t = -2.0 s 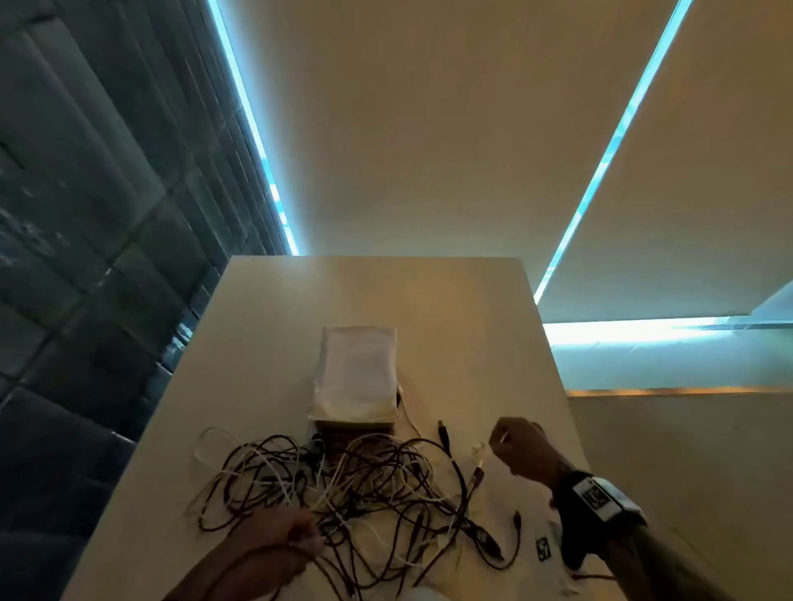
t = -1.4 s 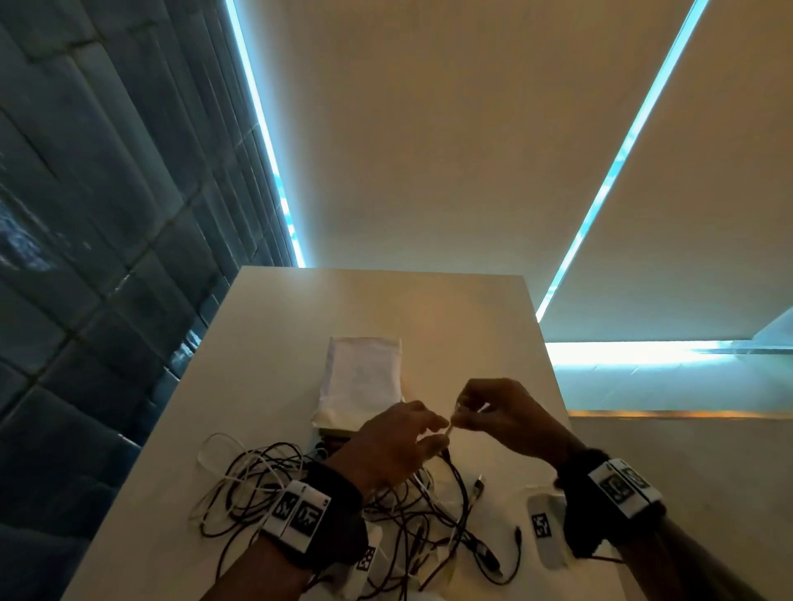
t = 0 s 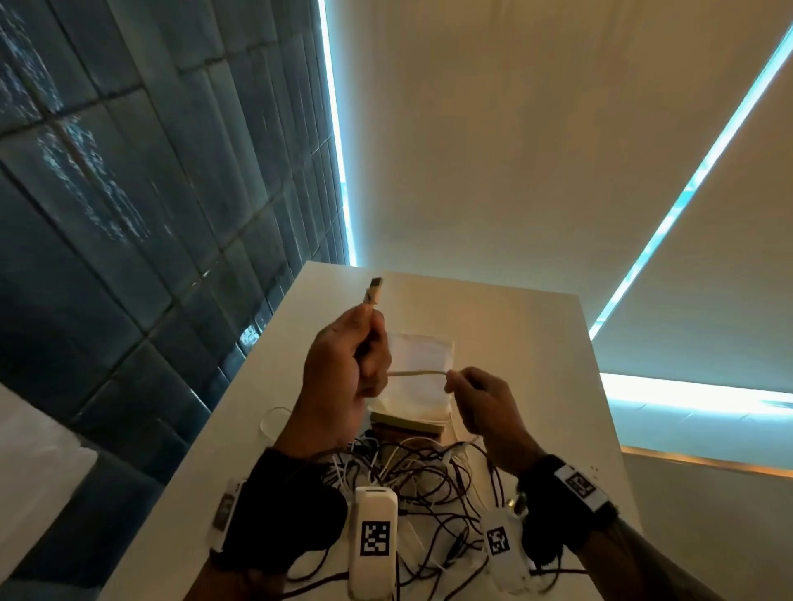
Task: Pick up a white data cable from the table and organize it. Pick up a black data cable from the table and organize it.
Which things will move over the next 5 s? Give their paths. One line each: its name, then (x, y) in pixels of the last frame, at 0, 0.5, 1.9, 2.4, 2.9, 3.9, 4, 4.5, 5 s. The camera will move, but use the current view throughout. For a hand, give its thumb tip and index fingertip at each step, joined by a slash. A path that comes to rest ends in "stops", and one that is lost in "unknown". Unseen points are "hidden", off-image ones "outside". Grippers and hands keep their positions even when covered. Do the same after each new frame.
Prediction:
thick white USB cable: (406, 373) (416, 371) (505, 465) (476, 441) (471, 491) (442, 357) (433, 358) (438, 344) (349, 317)
black data cable: (518, 503) (518, 503) (518, 503) (518, 503) (518, 503) (473, 431) (468, 431) (455, 355) (410, 409)
left hand: (368, 308)/(384, 332) (384, 299)/(399, 322) (492, 358)/(501, 382) (434, 333)/(445, 344) (458, 374)/(469, 393) (452, 365)/(468, 382) (461, 362)/(465, 375) (453, 362)/(471, 381) (373, 327)/(393, 356)
right hand: (451, 372)/(446, 392) (436, 395)/(433, 416) unknown

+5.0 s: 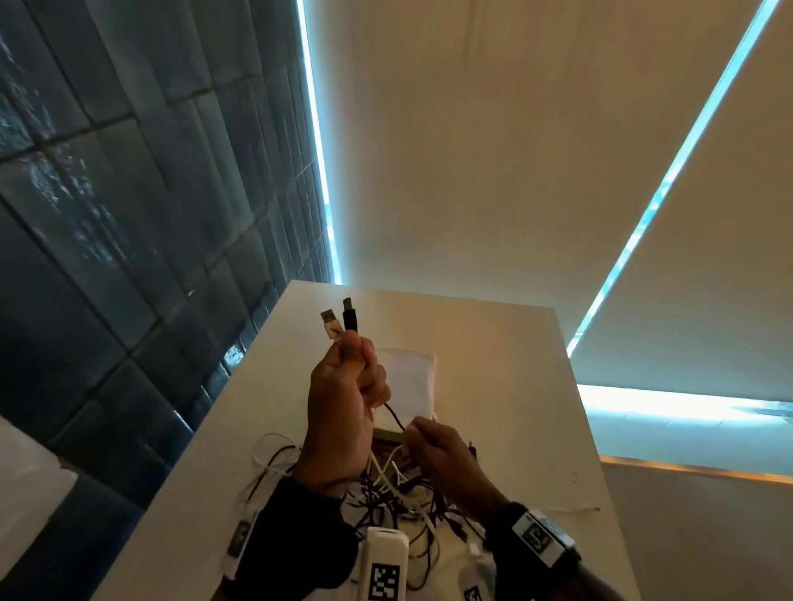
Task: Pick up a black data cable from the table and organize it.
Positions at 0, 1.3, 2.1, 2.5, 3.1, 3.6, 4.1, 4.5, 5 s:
thick white USB cable: (333, 327) (312, 316) (306, 332) (317, 326) (311, 306) (305, 314) (323, 334) (323, 304) (302, 294)
black data cable: (393, 415) (372, 409) (355, 393) (355, 390) (359, 412) (358, 376) (367, 357) (368, 401) (353, 408)
left hand: (356, 336)/(375, 362) (334, 325)/(346, 353) (320, 342)/(337, 370) (330, 331)/(348, 357) (324, 317)/(340, 354) (316, 323)/(328, 357) (335, 341)/(350, 368) (331, 308)/(344, 345) (315, 307)/(329, 346)
right hand: (405, 428)/(406, 451) (389, 419)/(390, 440) (387, 397)/(385, 412) (373, 409)/(372, 421) (381, 426)/(385, 450) (392, 394)/(387, 407) (399, 384)/(393, 395) (383, 416)/(382, 440) (382, 429)/(382, 455)

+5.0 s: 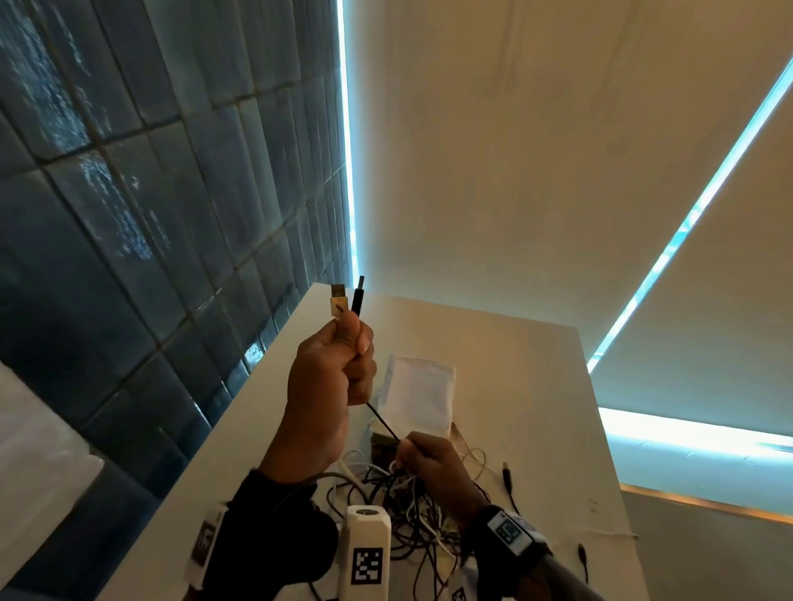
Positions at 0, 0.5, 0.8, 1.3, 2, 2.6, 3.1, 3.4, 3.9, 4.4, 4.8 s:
thick white USB cable: (339, 302) (357, 361) (369, 339) (337, 304) (356, 355) (360, 327) (340, 309) (323, 300) (367, 357) (371, 330) (331, 303)
black data cable: (379, 418) (386, 384) (404, 384) (383, 404) (392, 380) (404, 382) (381, 409) (364, 404) (397, 387) (406, 419) (384, 411)
left hand: (352, 316)/(363, 355) (368, 368)/(383, 397) (379, 344)/(389, 378) (349, 313)/(359, 350) (365, 367)/(373, 391) (367, 328)/(380, 362) (351, 319)/(358, 354) (334, 310)/(345, 342) (375, 360)/(384, 388) (379, 335)/(387, 373) (342, 311)/(355, 352)
right hand: (401, 440)/(400, 466) (401, 401)/(400, 411) (399, 428)/(400, 436) (410, 442)/(406, 469) (421, 400)/(412, 411) (412, 417)/(412, 441) (406, 442)/(407, 466) (403, 442)/(403, 462) (421, 402)/(418, 413) (412, 427)/(421, 456) (414, 445)/(414, 472)

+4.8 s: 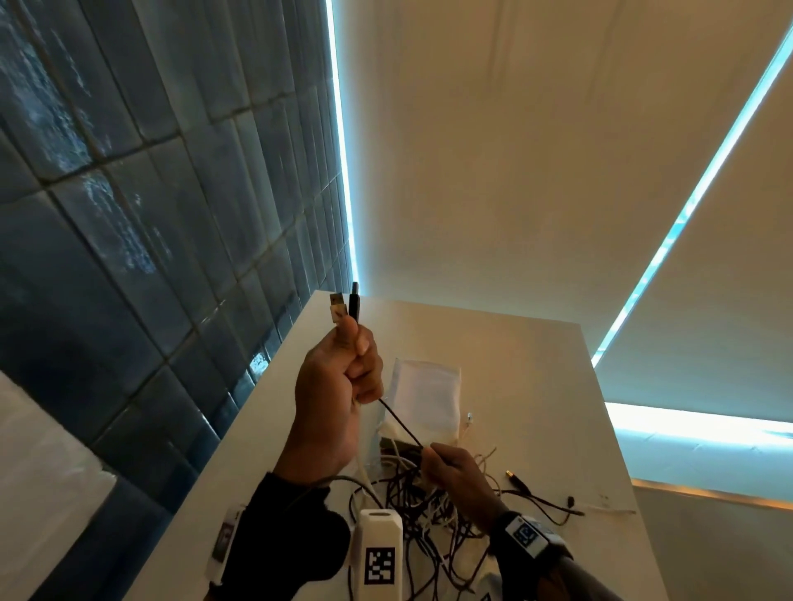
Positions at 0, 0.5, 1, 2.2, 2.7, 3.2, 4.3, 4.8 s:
thick white USB cable: (338, 310) (354, 361) (356, 323) (357, 359) (368, 337) (340, 318) (373, 342) (350, 329)
black data cable: (394, 415) (404, 388) (402, 393) (408, 386) (400, 397) (383, 403) (400, 405) (388, 407)
left hand: (350, 317)/(364, 357) (364, 367)/(376, 394) (365, 326)/(372, 356) (370, 369)/(384, 387) (378, 341)/(392, 369) (353, 324)/(366, 353) (384, 348)/(392, 378) (364, 338)/(374, 369)
right hand: (424, 448)/(425, 475) (423, 397)/(417, 407) (412, 416)/(413, 445) (428, 397)/(428, 411) (409, 420)/(410, 436) (418, 449)/(424, 475) (414, 433)/(416, 454) (420, 454)/(423, 480)

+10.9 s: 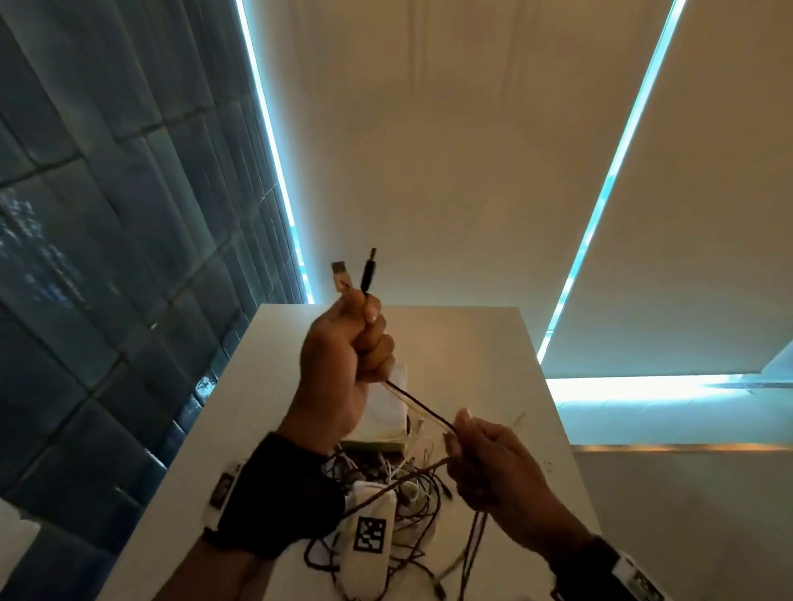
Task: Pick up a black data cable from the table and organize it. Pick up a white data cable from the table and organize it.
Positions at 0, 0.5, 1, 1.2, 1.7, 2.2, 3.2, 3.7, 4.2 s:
thick white USB cable: (403, 399) (376, 388) (350, 377) (340, 373) (307, 387) (345, 283) (336, 403) (309, 380) (306, 397)
black data cable: (419, 404) (398, 393) (377, 382) (369, 378) (330, 382) (374, 414) (369, 400) (347, 393) (326, 397)
thin white data cable: hidden (418, 425) (418, 425) (418, 425) (423, 424) (407, 352) (365, 377) (360, 397) (368, 334)

